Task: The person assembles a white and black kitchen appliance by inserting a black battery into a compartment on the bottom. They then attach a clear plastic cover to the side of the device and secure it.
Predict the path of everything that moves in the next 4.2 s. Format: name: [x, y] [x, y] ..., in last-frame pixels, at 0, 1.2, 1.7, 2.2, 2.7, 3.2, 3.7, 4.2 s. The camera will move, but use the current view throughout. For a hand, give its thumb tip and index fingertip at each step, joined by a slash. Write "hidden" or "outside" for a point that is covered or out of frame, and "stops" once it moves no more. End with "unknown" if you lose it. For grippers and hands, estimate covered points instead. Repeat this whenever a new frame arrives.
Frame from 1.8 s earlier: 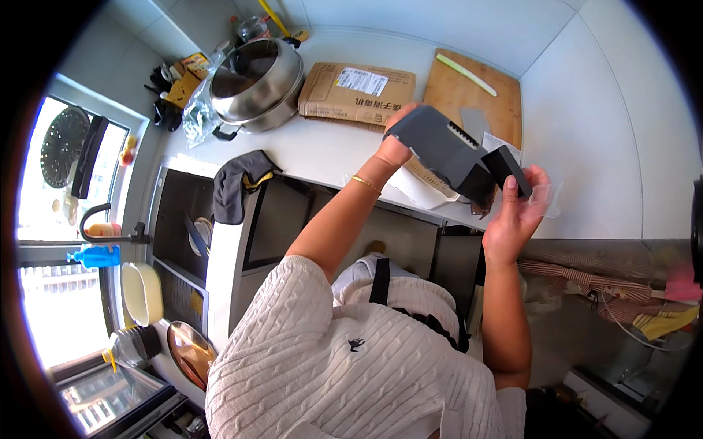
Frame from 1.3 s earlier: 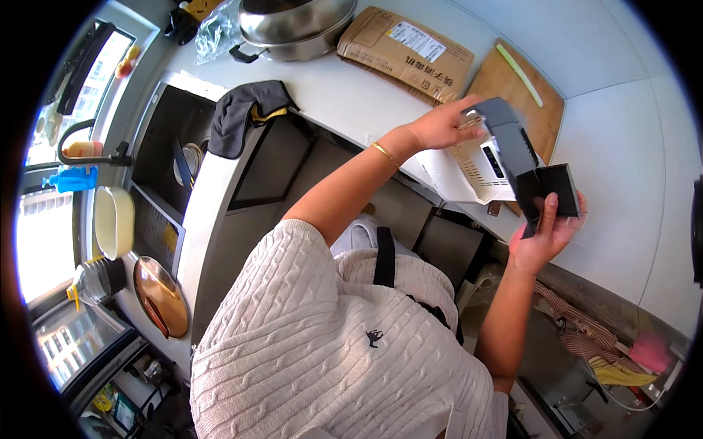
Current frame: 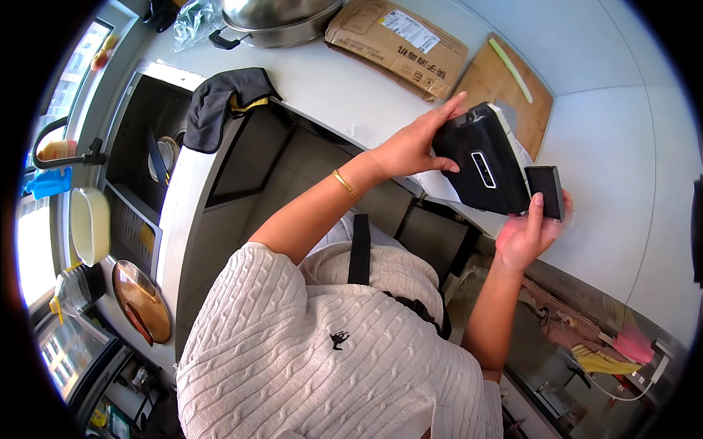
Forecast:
white and black sterilizer appliance: [479, 161] [474, 164] [470, 171] [458, 172] [464, 180] [430, 175] [462, 172] [473, 174]
small black rectangular tray: [545, 191] [498, 187] [479, 179] [475, 174] [453, 144] [416, 155] [463, 170] [476, 200]
clear plastic adhesive mount: [558, 224] [516, 209] [496, 190] [491, 187] [470, 156] [436, 160] [475, 181] [488, 212]
left hand: [457, 177]/[465, 95] [471, 142]/[482, 121] [473, 136]/[485, 117] [457, 131]/[466, 114] [468, 159]/[471, 112] [431, 154]/[426, 88] [427, 188]/[417, 101] [421, 206]/[406, 107]
right hand: [542, 196]/[559, 186] [494, 202]/[506, 187] [479, 192]/[490, 174] [474, 187]/[482, 172] [454, 158]/[458, 146] [421, 164]/[427, 150] [465, 182]/[484, 170] [479, 210]/[508, 194]

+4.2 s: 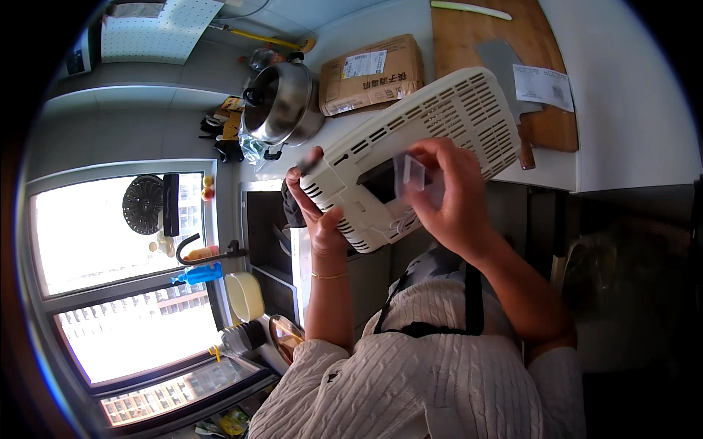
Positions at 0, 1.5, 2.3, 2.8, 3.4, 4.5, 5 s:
white and black sterilizer appliance: [406, 154] [398, 155] [411, 160] [422, 147] [429, 135] [421, 128] [421, 128]
small black rectangular tray: [382, 181] [403, 205] [452, 163] [456, 150] [452, 145] [437, 133] [416, 144]
clear plastic adhesive mount: [417, 180] [435, 222] [480, 168] [483, 149] [478, 144] [462, 132] [422, 168]
left hand: [339, 212]/[297, 163] [341, 204]/[317, 177] [373, 173]/[362, 147] [383, 156]/[370, 136] [388, 139]/[372, 124] [398, 189]/[387, 173] [403, 184]/[405, 179]
right hand: [416, 183]/[417, 151] [441, 201]/[424, 193] [454, 172]/[471, 158] [456, 158]/[476, 143] [454, 149]/[470, 136] [440, 140]/[452, 123] [436, 157]/[416, 145]

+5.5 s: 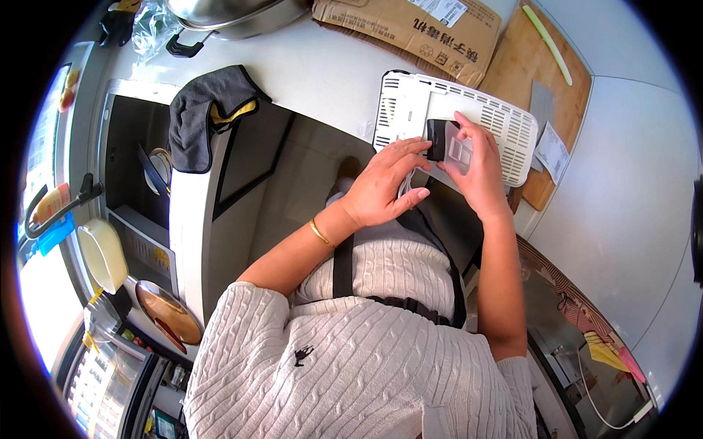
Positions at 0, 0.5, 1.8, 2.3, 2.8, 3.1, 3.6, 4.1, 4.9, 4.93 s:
small black rectangular tray: [437, 139] [442, 138] [438, 124] [440, 125] [456, 133] [469, 137] [488, 142] [502, 163] [507, 169] [505, 172]
clear plastic adhesive mount: [458, 148] [466, 148] [459, 134] [554, 172] [530, 178] [530, 183] [526, 183] [536, 191] [540, 179] [539, 178]
left hand: [426, 193]/[426, 166] [430, 153]/[421, 124] [423, 153]/[428, 118] [431, 147]/[442, 103] [443, 151]/[464, 115] [453, 155]/[476, 119] [480, 160]/[496, 125] [475, 164]/[487, 160] [489, 180]/[493, 164] [489, 176]/[493, 158]
right hand: [448, 164]/[460, 127] [438, 157]/[468, 130] [449, 148]/[464, 112] [531, 159]/[549, 159] [508, 170]/[524, 168] [511, 173]/[527, 170] [509, 176]/[527, 169] [516, 183]/[535, 177] [512, 180]/[522, 166] [511, 181]/[521, 166]

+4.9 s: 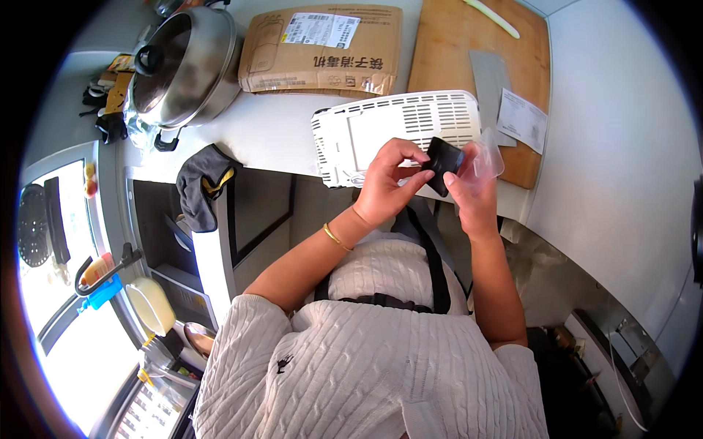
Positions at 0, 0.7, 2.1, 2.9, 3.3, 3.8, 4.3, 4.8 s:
white and black sterilizer appliance: [395, 136] [395, 136] [378, 131] [348, 145] [347, 158] [356, 159] [361, 158] [379, 142]
small black rectangular tray: [442, 166] [489, 146] [490, 137] [469, 227] [493, 164] [489, 164] [492, 178] [517, 179]
clear plastic adhesive mount: [483, 158] [515, 155] [493, 146] [486, 267] [534, 191] [532, 144] [531, 160] [560, 196]
left hand: [429, 175]/[424, 157] [399, 167]/[380, 139] [322, 178]/[317, 147] [295, 182]/[318, 146] [288, 184]/[312, 150] [287, 182]/[311, 151] [291, 182]/[315, 153] [301, 177]/[321, 148]
right hand: [446, 174]/[461, 152] [486, 154]/[502, 134] [478, 145]/[511, 131] [441, 261]/[506, 212] [494, 211]/[501, 148] [511, 173]/[489, 134] [511, 188]/[498, 148] [522, 213]/[531, 161]

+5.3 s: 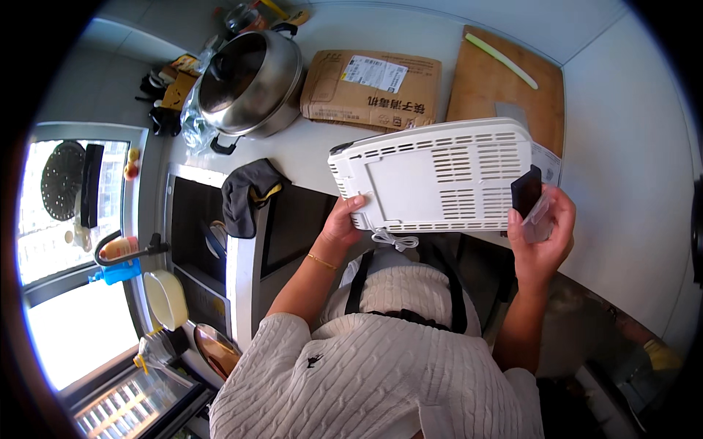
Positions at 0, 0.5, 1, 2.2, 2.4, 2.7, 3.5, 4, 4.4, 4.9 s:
white and black sterilizer appliance: [432, 178] [435, 176] [419, 180] [454, 191] [475, 196] [495, 202] [514, 205] [503, 196] [462, 197] [316, 105]
small black rectangular tray: [526, 191] [453, 177] [430, 191] hidden hidden hidden hidden hidden hidden [514, 201]
clear plastic adhesive mount: [538, 216] [461, 194] [452, 205] hidden hidden hidden hidden hidden hidden [488, 240]
left hand: [360, 199]/[374, 178] [383, 206]/[390, 181] [384, 212]/[381, 188] [452, 280]/[433, 181] [475, 275]/[476, 196] [492, 284]/[503, 216] [523, 282]/[561, 266] [511, 277]/[555, 274] [480, 265]/[516, 256] [252, 130]/[258, 108]
right hand: [513, 212]/[547, 190] [454, 197]/[478, 170] [423, 213]/[452, 181] [529, 200]/[497, 178] [559, 204]/[530, 177] [562, 217]/[547, 202] [558, 246]/[554, 234] [541, 233]/[538, 216] [540, 241]/[532, 188] [547, 215]/[510, 170]

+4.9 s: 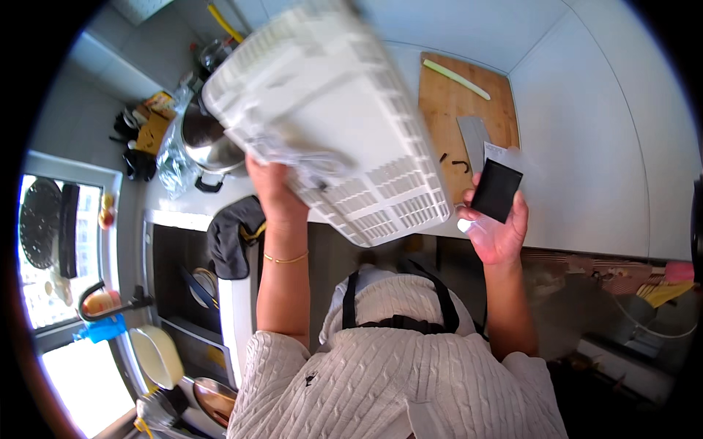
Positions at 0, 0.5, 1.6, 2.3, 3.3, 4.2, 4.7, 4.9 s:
white and black sterilizer appliance: [330, 132] [263, 165] [343, 144] [371, 131] [321, 155] [289, 180] [266, 211] [272, 229]
small black rectangular tray: [497, 190] [388, 238] [458, 192] [458, 203] [416, 209] [388, 250] [396, 247] [396, 253]
clear plastic adhesive mount: [483, 225] [420, 241] [489, 200] [443, 229] [447, 205] [419, 253] [414, 215] [404, 220]
left hand: [274, 154]/[270, 136] [264, 122]/[286, 89] [303, 132]/[333, 114] [304, 134]/[311, 117] [296, 145]/[318, 130] [299, 135]/[329, 112] [254, 122]/[268, 86] [223, 136]/[240, 90]
right hand: [524, 193]/[488, 168] [386, 280]/[389, 210] [484, 200]/[457, 166] [460, 208]/[447, 188] [423, 219]/[406, 190] [402, 254]/[404, 227] [402, 242]/[392, 223] [400, 245]/[392, 231]

